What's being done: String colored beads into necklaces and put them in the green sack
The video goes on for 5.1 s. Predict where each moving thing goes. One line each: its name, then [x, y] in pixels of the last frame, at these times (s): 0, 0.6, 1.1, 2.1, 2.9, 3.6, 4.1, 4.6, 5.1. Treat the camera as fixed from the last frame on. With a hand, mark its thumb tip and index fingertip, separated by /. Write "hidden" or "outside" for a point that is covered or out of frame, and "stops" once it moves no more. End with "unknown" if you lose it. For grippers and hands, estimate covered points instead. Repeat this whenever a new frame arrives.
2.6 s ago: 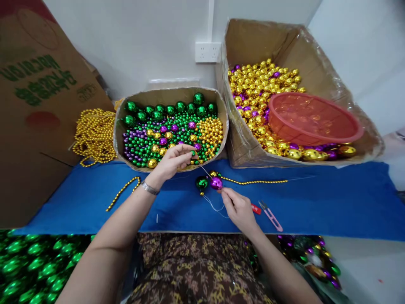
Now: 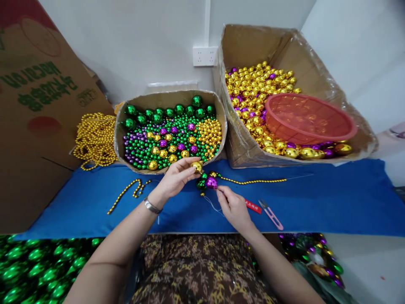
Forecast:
long beading needle with thread: [205, 177] [205, 181] [206, 181] [205, 180] [199, 183] [203, 197] [203, 190] [222, 181] [369, 181]
medium purple bead: [211, 183] [211, 187] [210, 189] [211, 187] [207, 192] [209, 202] [212, 205] [215, 208] [200, 196]
small green bead: [204, 177] [205, 181] [206, 181] [206, 180] [200, 185] [204, 197] hidden hidden hidden
medium gold bead: [197, 167] [198, 173] [201, 172] [200, 172] [192, 177] [198, 193] [201, 198] hidden hidden
small purple bead: hidden hidden hidden hidden [183, 166] [193, 189] hidden hidden hidden
left hand: [196, 168]/[199, 159] [198, 177]/[197, 166] [195, 172]/[200, 162] [151, 136]/[151, 135] [181, 166]/[183, 160] [193, 188]/[192, 185] [200, 187]/[201, 187] [218, 215]/[220, 210] [196, 196]/[199, 195]
right hand: [218, 192]/[214, 190] [218, 193]/[215, 194] [215, 194]/[214, 182] [216, 193]/[215, 182] [215, 198]/[212, 187] [216, 205]/[209, 197] [205, 197]/[199, 192] [223, 191]/[214, 191] [360, 179]/[348, 181]

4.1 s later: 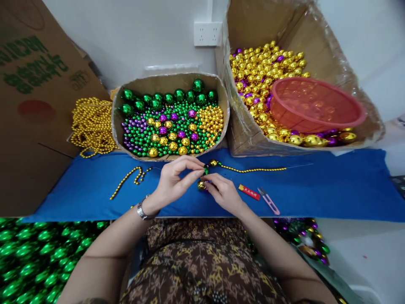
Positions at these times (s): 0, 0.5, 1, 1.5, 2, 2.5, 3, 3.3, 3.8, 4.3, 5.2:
long beading needle with thread: [204, 176] [224, 166] [383, 160] [330, 128] [356, 163] [289, 141] [243, 148] [210, 157] [192, 176] [194, 177] [200, 183]
medium purple bead: [212, 191] [215, 194] [201, 183] [189, 174] [179, 166] [179, 164] [179, 164] [179, 164] hidden hidden hidden
medium gold bead: [201, 185] hidden hidden hidden hidden [176, 174] [176, 174] [176, 174] hidden hidden hidden
large green bead: [127, 110] [127, 110] [127, 110] [127, 110] [127, 110] [127, 110] [123, 102] [146, 112] [168, 155] [172, 159] [186, 175]
left hand: [201, 172]/[203, 172] [218, 201]/[220, 196] [197, 183]/[199, 182] [189, 176]/[190, 173] [188, 180]/[196, 178] [173, 145]/[175, 143] [138, 102]/[130, 104] [149, 114]/[143, 110] [159, 150]/[168, 150] [163, 155]/[174, 154] [184, 181]/[185, 165]
right hand: [206, 183]/[200, 179] [225, 176]/[216, 176] [374, 158]/[359, 161] [286, 166]/[277, 157] [325, 168]/[318, 161] [267, 169]/[260, 160] [239, 169]/[232, 162] [219, 172]/[211, 165] [209, 190]/[201, 186] [210, 192]/[202, 188] [211, 191]/[205, 189]

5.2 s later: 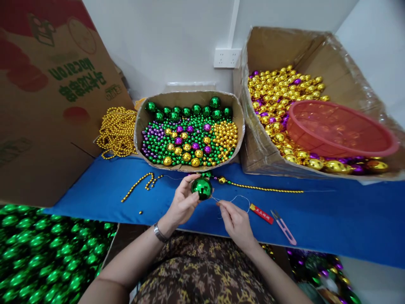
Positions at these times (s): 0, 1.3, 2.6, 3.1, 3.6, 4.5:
long beading needle with thread: [211, 197] [213, 196] [218, 182] [218, 186] [222, 183] [222, 178]
large green bead: [202, 188] [210, 187] [223, 188] [220, 188] [221, 200] [216, 186]
small gold bead: hidden hidden [207, 164] [209, 174] hidden hidden
left hand: [198, 193]/[198, 177] [209, 194]/[211, 173] [207, 162]/[209, 160] [212, 176]/[208, 169] [217, 178]/[218, 178] [206, 153]/[208, 145]
right hand: [222, 207]/[215, 204] [224, 203]/[218, 202] [232, 202]/[226, 202] [229, 202]/[224, 200] [227, 195]/[222, 187] [231, 197]/[224, 190]

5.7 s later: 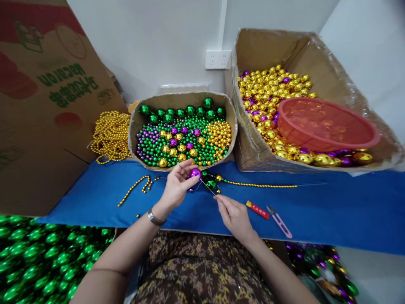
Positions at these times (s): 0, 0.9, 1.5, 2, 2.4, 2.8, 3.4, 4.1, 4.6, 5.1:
long beading needle with thread: [208, 187] [210, 184] [204, 183] [201, 185] [201, 185] [203, 186] [210, 178] [208, 180] [209, 184] [208, 186]
medium purple bead: [196, 175] [215, 188] [210, 192] [208, 194] [208, 194] [209, 194] [218, 189] [215, 190] stops
small green bead: hidden hidden hidden [183, 167] [188, 170] [194, 174] [212, 180] [208, 182] [209, 184] [208, 186]
medium gold bead: hidden hidden hidden [193, 153] [193, 153] [193, 153] [195, 156] [196, 161] [201, 174] [200, 178]
left hand: [199, 177]/[192, 162] [185, 170]/[185, 157] [159, 158]/[161, 157] [182, 165]/[183, 163] [188, 169]/[185, 166] [196, 174]/[192, 171] [197, 153]/[199, 152] [195, 160]/[194, 154] [201, 174]/[196, 164] [201, 181]/[195, 166]

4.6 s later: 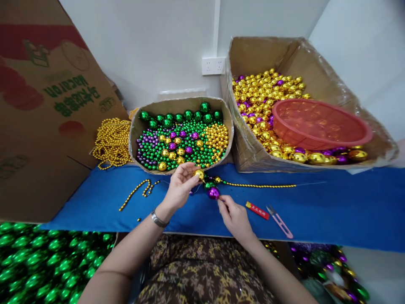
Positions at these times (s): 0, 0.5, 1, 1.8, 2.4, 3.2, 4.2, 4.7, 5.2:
long beading needle with thread: [208, 186] [207, 188] [206, 188] [210, 190] [199, 191] [204, 201] [236, 187] [362, 172] [391, 182]
large green bead: [208, 187] [208, 187] [208, 187] [208, 187] [208, 187] [208, 187] [208, 187] [179, 187] [160, 181]
medium purple bead: [214, 193] [213, 194] [211, 196] [215, 197] [208, 199] [211, 204] hidden hidden hidden
small green bead: [208, 186] [207, 188] [206, 188] [210, 190] [201, 193] [205, 201] hidden hidden hidden
medium gold bead: [199, 176] [198, 179] [196, 180] [203, 180] [192, 185] [198, 196] hidden hidden hidden
small purple bead: hidden hidden hidden hidden [178, 169] [192, 191] [201, 200] [205, 203] [186, 191]
left hand: [199, 176]/[195, 167] [199, 182]/[193, 169] [197, 184]/[190, 171] [161, 160]/[162, 158] [176, 166]/[178, 163] [194, 190]/[191, 188] [234, 219]/[234, 213] [208, 207]/[203, 200] [186, 192]/[188, 182]
right hand: [220, 201]/[216, 201] [220, 202]/[216, 202] [218, 204]/[215, 205] [220, 201]/[217, 191] [215, 204]/[212, 193] [219, 208]/[211, 196] [233, 192]/[223, 191] [356, 168]/[344, 170] [379, 177]/[360, 175]

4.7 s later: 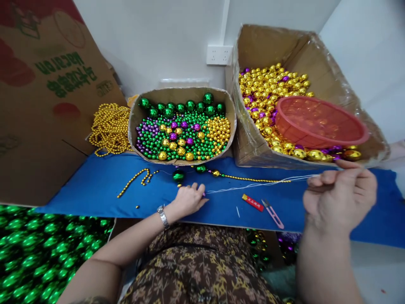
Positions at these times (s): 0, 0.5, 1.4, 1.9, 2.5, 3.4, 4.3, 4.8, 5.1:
long beading needle with thread: [361, 166] [388, 176] [228, 162] [227, 162] [217, 163] [217, 174] [221, 166] [225, 164] [226, 164]
large green bead: [178, 177] [159, 170] [164, 164] stops
small gold bead: [179, 185] [175, 180] [165, 169] hidden hidden hidden hidden hidden hidden
small purple bead: [204, 193] [185, 181] [191, 179] stops
large green bead: [208, 99] [208, 99] [208, 99] [210, 98] [199, 141] [209, 159] [227, 172] [230, 170] [232, 170]
left hand: [206, 197]/[201, 191] [185, 182]/[188, 173] [205, 109]/[204, 107] [218, 108]/[214, 102] [195, 131]/[203, 138] [209, 161]/[208, 152] [212, 147]/[215, 145] [213, 148]/[216, 147] [214, 143]/[214, 142]
right hand: [356, 163]/[344, 165] [377, 171]/[360, 169] [233, 177]/[226, 175] [234, 174]/[227, 171] [228, 178]/[222, 173] [226, 184]/[220, 180] [233, 183]/[227, 183] [236, 181]/[232, 183] [238, 181]/[233, 184]

